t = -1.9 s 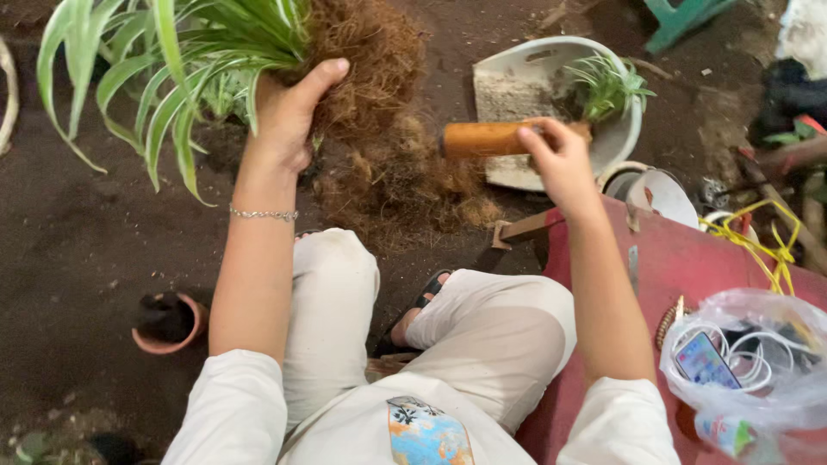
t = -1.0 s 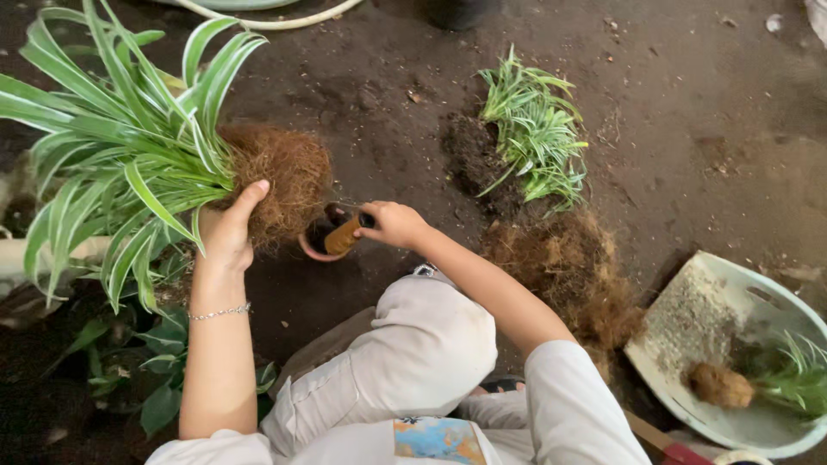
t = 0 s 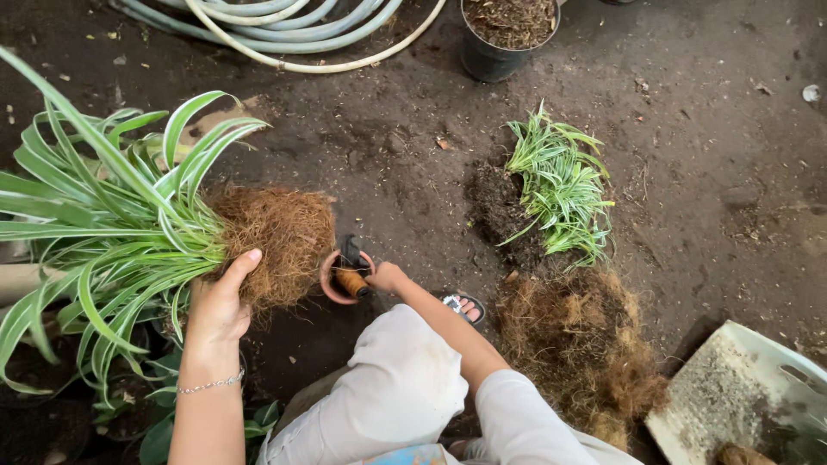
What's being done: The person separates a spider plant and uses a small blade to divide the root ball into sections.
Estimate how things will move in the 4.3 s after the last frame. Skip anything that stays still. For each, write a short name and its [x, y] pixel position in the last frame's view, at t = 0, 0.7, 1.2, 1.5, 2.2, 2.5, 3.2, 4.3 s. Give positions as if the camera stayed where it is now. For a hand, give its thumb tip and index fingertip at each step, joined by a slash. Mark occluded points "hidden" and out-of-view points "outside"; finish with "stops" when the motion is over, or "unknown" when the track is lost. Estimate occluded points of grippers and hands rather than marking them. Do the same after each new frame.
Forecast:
large spider plant with coir-wrapped root ball: [217, 240] [343, 209] [396, 207] [456, 200] [591, 194] [633, 206] [689, 291] [666, 285]
orange spool of thread: [351, 282] [486, 264] [494, 264] [549, 285] stops
small terracotta-colored pot: [346, 276] [490, 259] [499, 259] [558, 289] stops
left hand: [255, 258]/[233, 228] [369, 239]/[360, 209] [418, 243]/[409, 206] [476, 240]/[470, 203] [609, 242]/[598, 206] [660, 241]/[631, 198] [718, 345]/[704, 308] [676, 333]/[657, 294]
right hand: [359, 278]/[373, 279] [490, 263]/[487, 274] [506, 272]/[508, 277] [552, 256]/[544, 256] [617, 323]/[631, 318] [666, 405]/[681, 401] outside unknown

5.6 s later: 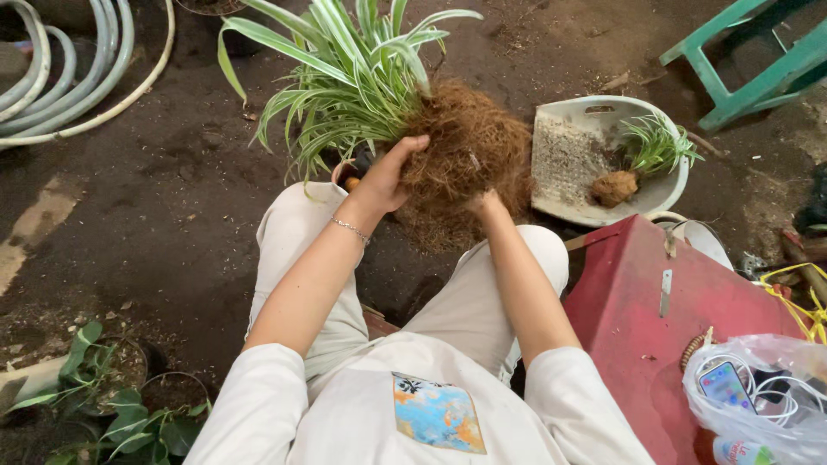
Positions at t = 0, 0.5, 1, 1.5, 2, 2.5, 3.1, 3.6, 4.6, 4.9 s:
large spider plant with coir-wrapped root ball: [416, 119] [395, 98] [384, 104] [390, 110] [381, 110] [395, 122] [412, 133] [412, 138] [383, 123] [364, 108]
left hand: [418, 139]/[434, 139] [411, 111]/[421, 110] [397, 115]/[411, 118] [406, 122]/[417, 126] [398, 117]/[412, 120] [417, 134]/[427, 145] [425, 153]/[436, 153] [435, 166]/[436, 156] [387, 126]/[413, 123] [367, 117]/[392, 111]
right hand: [441, 175]/[449, 183] [393, 235]/[404, 237] [451, 214]/[467, 222] [400, 236]/[415, 232] [450, 221]/[465, 212] [422, 169]/[440, 163] [469, 113]/[487, 122] [477, 111]/[491, 126] [482, 170]/[468, 164] [442, 192]/[434, 202]

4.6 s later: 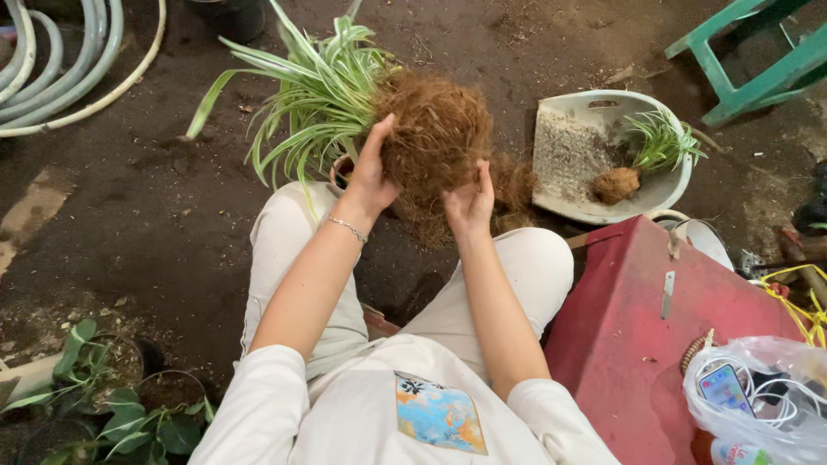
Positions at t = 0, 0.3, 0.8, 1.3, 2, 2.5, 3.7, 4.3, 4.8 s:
large spider plant with coir-wrapped root ball: [385, 114] [366, 98] [369, 107] [372, 117] [406, 123] [414, 133] [416, 137] [417, 136] [397, 123]
left hand: [390, 117]/[416, 114] [369, 107]/[394, 101] [379, 111]/[395, 107] [386, 117]/[398, 116] [429, 148]/[426, 139] [432, 155]/[431, 142] [427, 155]/[426, 144] [419, 156]/[430, 156] [397, 133]/[419, 134]
right hand: [486, 163]/[472, 156] [444, 185]/[436, 194] [386, 217]/[390, 210] [397, 207]/[408, 207] [427, 177]/[440, 175] [454, 158]/[451, 146] [527, 98]/[561, 96] [462, 126]/[475, 138] [466, 143]/[445, 135]

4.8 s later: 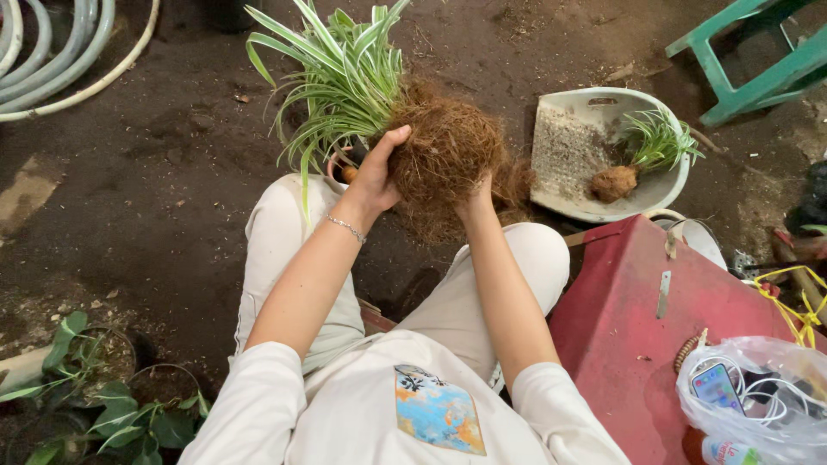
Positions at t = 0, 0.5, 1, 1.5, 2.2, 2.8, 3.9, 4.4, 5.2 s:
large spider plant with coir-wrapped root ball: [403, 119] [399, 115] [394, 109] [390, 109] [359, 85] [394, 109] [401, 130] [366, 106] [392, 126]
left hand: [404, 128]/[425, 130] [402, 127]/[417, 129] [397, 122]/[403, 114] [391, 120]/[402, 114] [356, 92]/[382, 89] [389, 125]/[404, 123] [409, 154]/[405, 138] [383, 115]/[365, 109] [384, 133]/[398, 132]
right hand: [471, 141]/[449, 133] [464, 152]/[453, 148] [416, 169]/[391, 166] [430, 162]/[406, 165] [396, 206]/[396, 219] [457, 149]/[447, 141] [509, 116]/[514, 119] [395, 187]/[383, 190] [441, 162]/[431, 146]

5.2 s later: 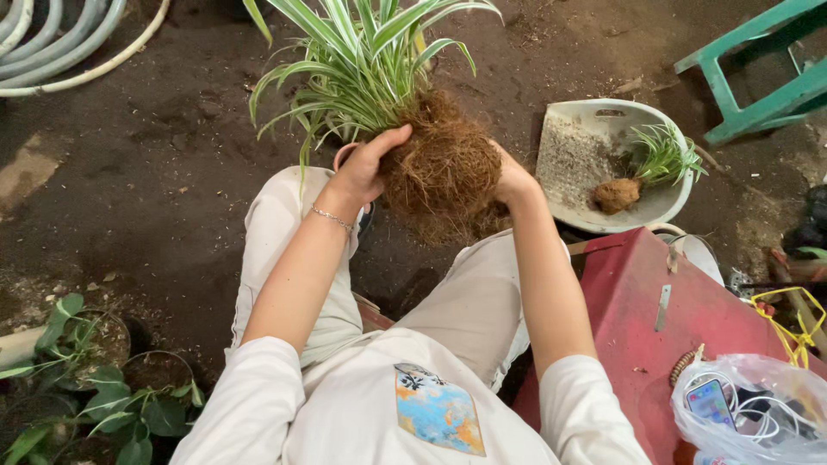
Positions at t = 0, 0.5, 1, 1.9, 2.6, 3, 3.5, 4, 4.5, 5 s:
large spider plant with coir-wrapped root ball: [411, 123] [408, 128] [379, 101] [426, 138] [423, 132] [411, 125] [393, 113] [399, 152] [366, 143] [355, 138]
left hand: [403, 129]/[416, 129] [420, 151]/[417, 135] [384, 109]/[386, 97] [419, 152]/[427, 148] [437, 160]/[427, 128] [424, 145]/[413, 125] [384, 122]/[398, 121] [372, 158]/[395, 139] [358, 130]/[384, 124] [345, 108]/[369, 114]
right hand: [455, 162]/[446, 146] [529, 134]/[522, 138] [403, 200]/[393, 199] [500, 166]/[497, 160] [477, 155]/[476, 144] [427, 188]/[435, 174] [398, 195]/[391, 194] [468, 195]/[464, 191] [477, 181]/[483, 168] [436, 191]/[435, 181]

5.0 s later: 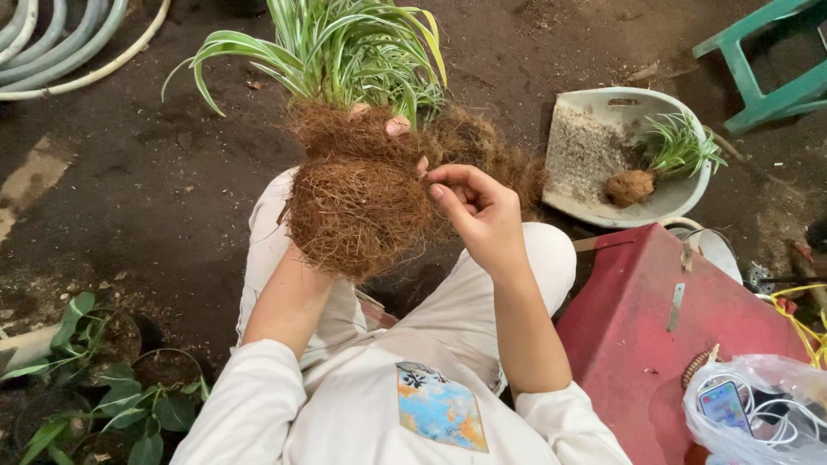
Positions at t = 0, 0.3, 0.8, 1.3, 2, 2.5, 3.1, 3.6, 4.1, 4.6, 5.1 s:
large spider plant with coir-wrapped root ball: [351, 139] [361, 141] [371, 144] [369, 145] [362, 139] [359, 136] [371, 138] [396, 141] [410, 136] [433, 134] [476, 131]
left hand: [340, 109]/[365, 115] [343, 116]/[371, 118] [336, 125]/[374, 122] [332, 131]/[376, 130] [329, 143]/[365, 137] [335, 139]/[356, 124] [336, 128]/[373, 115] [364, 153]/[402, 116] [383, 149]/[400, 138] [434, 131]/[440, 143] [459, 134]/[403, 80]
right hand: [437, 190]/[436, 180] [437, 181]/[443, 161] [444, 178]/[451, 169] [470, 179]/[467, 184] [519, 156]/[510, 176] [523, 144]/[510, 162] [519, 128]/[511, 140] [539, 127]/[530, 141] [489, 132]/[484, 127] [476, 151]/[467, 154] [498, 135]/[469, 135]

